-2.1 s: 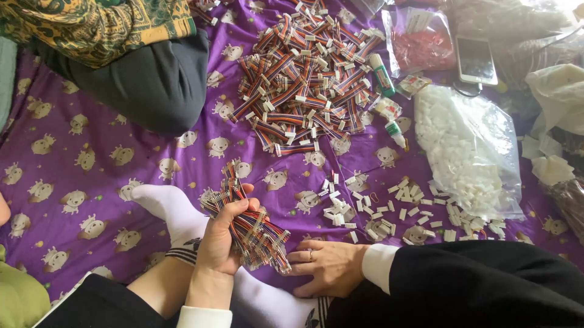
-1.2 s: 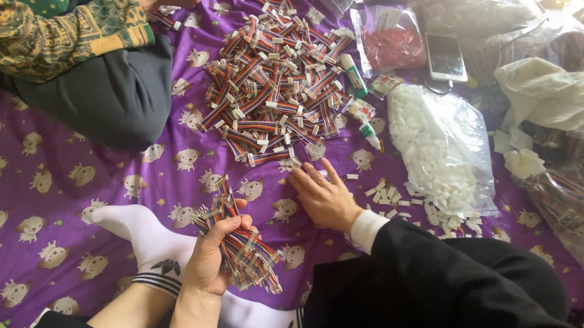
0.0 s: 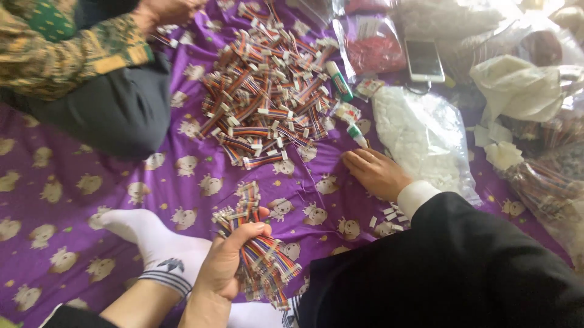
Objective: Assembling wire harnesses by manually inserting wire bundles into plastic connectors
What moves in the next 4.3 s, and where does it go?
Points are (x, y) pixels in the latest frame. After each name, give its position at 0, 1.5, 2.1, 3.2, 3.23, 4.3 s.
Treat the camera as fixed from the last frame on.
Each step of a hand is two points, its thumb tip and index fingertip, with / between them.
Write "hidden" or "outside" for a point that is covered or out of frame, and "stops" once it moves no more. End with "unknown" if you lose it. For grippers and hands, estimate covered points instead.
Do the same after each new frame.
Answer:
bundle of multicolored ribbon wires: (257, 251) outside outside outside outside outside
left hand: (257, 230)/(263, 216) outside/(406, 254) (343, 324)/(337, 300) outside/(379, 320) outside/(357, 317) outside
right hand: (359, 171)/(343, 156) (389, 199)/(390, 176) (423, 202)/(419, 184) outside outside outside

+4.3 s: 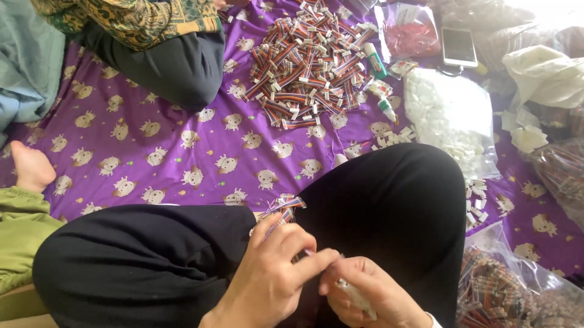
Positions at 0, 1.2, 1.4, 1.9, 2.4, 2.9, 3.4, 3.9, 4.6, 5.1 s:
handful of white plastic connectors: (354, 296) (335, 266) (332, 275) (337, 263) (342, 251) (331, 227) (330, 223) (329, 221) (333, 230) (326, 236)
multicolored ribbon cable: hidden (298, 231) (297, 244) (304, 290) (302, 295) (294, 273) (290, 266) (289, 263) (288, 232) (295, 244)
left hand: (310, 267)/(333, 256) (315, 253)/(325, 247) (289, 226)/(305, 224) (320, 267)/(325, 279) (321, 274)/(325, 287) (310, 249)/(316, 261) (309, 244)/(311, 256) (309, 241)/(311, 253) (292, 231)/(302, 233) (300, 244)/(309, 248)
right hand: (339, 262)/(327, 291) (313, 267)/(309, 278) (310, 278)/(303, 286) (327, 258)/(307, 260) (314, 256)/(312, 262) (308, 234)/(304, 238) (309, 229)/(303, 233) (306, 224)/(302, 227) (333, 209)/(310, 211) (310, 229)/(293, 218)

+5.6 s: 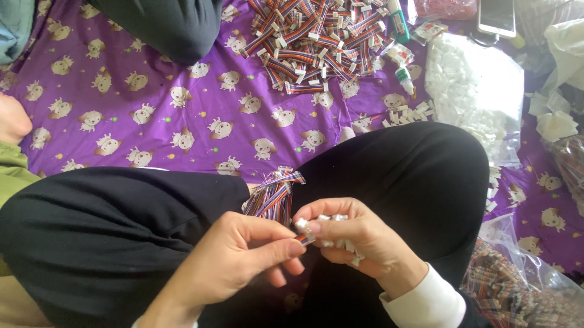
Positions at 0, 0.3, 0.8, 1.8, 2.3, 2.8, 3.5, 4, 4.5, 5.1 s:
handful of white plastic connectors: (336, 232) (338, 235) (336, 222) (332, 222) (325, 219) (328, 220) (327, 221) (329, 220) (327, 221) (324, 223)
multicolored ribbon cable: (294, 242) (291, 238) (285, 241) (284, 240) (282, 229) (272, 240) (279, 243) (283, 235) (283, 231) (283, 230)
left hand: (298, 251)/(303, 259) (293, 242)/(295, 256) (288, 243)/(290, 256) (283, 247)/(283, 262) (284, 237)/(284, 252) (279, 223)/(286, 239) (283, 231)/(288, 248) (283, 237)/(279, 263) (284, 244)/(273, 273) (283, 236)/(274, 259)
right hand: (313, 225)/(300, 222) (318, 222)/(305, 219) (313, 226)/(304, 220) (309, 231)/(302, 225) (298, 225)/(293, 222) (305, 228)/(299, 223) (302, 232)/(297, 227) (303, 230)/(298, 226) (303, 228)/(296, 224) (297, 231)/(294, 228)

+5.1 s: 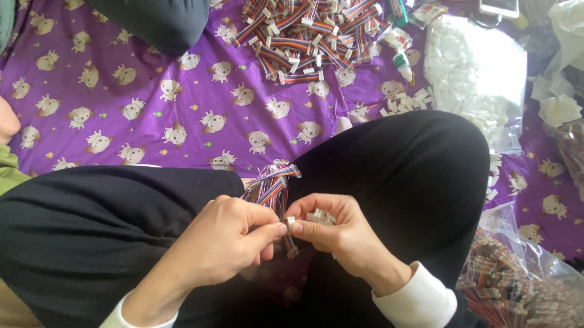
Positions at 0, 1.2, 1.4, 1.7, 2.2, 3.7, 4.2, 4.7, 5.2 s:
bundle of multicolored ribbon wires: (268, 191) (268, 191) (268, 191) (268, 191) (268, 191) (267, 218) (264, 207) stops
handful of white plastic connectors: (320, 218) (325, 214) (325, 216) (325, 214) (331, 237) (322, 233) (337, 245) (352, 256) (366, 268)
multicolored ribbon cable: (278, 226) (276, 224) (277, 225) (278, 219) (273, 116) (280, 131) stops
multicolored ribbon cable: hidden hidden hidden hidden (291, 237) (291, 237) (291, 237) (288, 233) (315, 241)
white plastic connector: (291, 221) (293, 219) (294, 220) (295, 215) (283, 109) (301, 128) stops
thin strip of loose colored wires: hidden hidden hidden hidden hidden (285, 174) (271, 185) (250, 179) (249, 182)
left hand: (278, 232)/(269, 256) (271, 217)/(273, 230) (271, 218)/(270, 225) (280, 213)/(274, 227) (275, 135)/(272, 124) (253, 191)/(256, 182) (282, 198)/(261, 190) (258, 202)/(247, 177) (299, 241)/(301, 242)
right hand: (293, 226)/(290, 223) (301, 220)/(293, 215) (299, 222)/(293, 217) (300, 218)/(296, 214) (320, 196)/(310, 228) (304, 199)/(296, 208) (287, 214)/(287, 230) (295, 247)/(305, 258) (338, 264)/(333, 280)

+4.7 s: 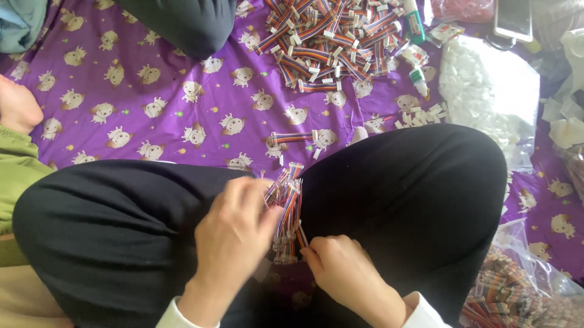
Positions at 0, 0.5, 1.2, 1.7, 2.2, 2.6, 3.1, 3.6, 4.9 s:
handful of white plastic connectors: (366, 267) (379, 280) (376, 276) (373, 273) (368, 323) (357, 316) outside outside (352, 279)
multicolored ribbon cable: (302, 240) (328, 249) (309, 288) (311, 319) (326, 291) outside outside (304, 314) (298, 292)
white plastic connector: hidden hidden hidden hidden hidden hidden (324, 296) (320, 301) (314, 287)
left hand: (275, 208)/(266, 183) (317, 249)/(318, 250) (320, 258)/(336, 257) (331, 295)/(342, 311) (324, 313)/(333, 311) outside outside outside/(311, 325) (290, 301)/(286, 321)
right hand: (308, 254)/(317, 266) (351, 274)/(345, 289) (362, 264)/(343, 268) (333, 278)/(327, 279) (346, 260)/(329, 270) (359, 279)/(323, 252) (320, 298)/(304, 283) (322, 299)/(303, 303) (324, 291)/(316, 285)

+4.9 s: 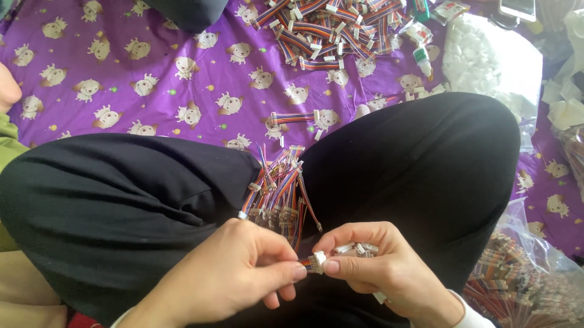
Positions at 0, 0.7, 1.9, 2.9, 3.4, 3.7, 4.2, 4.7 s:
handful of white plastic connectors: (358, 251) (349, 249) (349, 249) (361, 236) (362, 233) (362, 234) (374, 242) (387, 255)
multicolored ribbon cable: (304, 264) (303, 251) (308, 245) (305, 231) (316, 226) (319, 227) (316, 170) (329, 95)
white plastic connector: (319, 261) (315, 248) (320, 244) (330, 229) (331, 226) (329, 226) (330, 168) (333, 73)
multicolored ribbon cable: hidden hidden hidden hidden hidden hidden (298, 244) (313, 234)
left hand: (297, 273)/(293, 292) (304, 263)/(300, 277) (302, 249)/(294, 265) (304, 241)/(298, 226) (311, 238)/(313, 225) (316, 243)/(320, 234) (313, 172)/(311, 172) (317, 226)/(313, 230)
right hand: (329, 264)/(321, 258) (322, 254)/(315, 247) (319, 254)/(314, 243) (335, 236)/(328, 230) (336, 232)/(329, 223) (335, 233)/(327, 225) (351, 213)/(331, 210) (380, 213)/(361, 222)

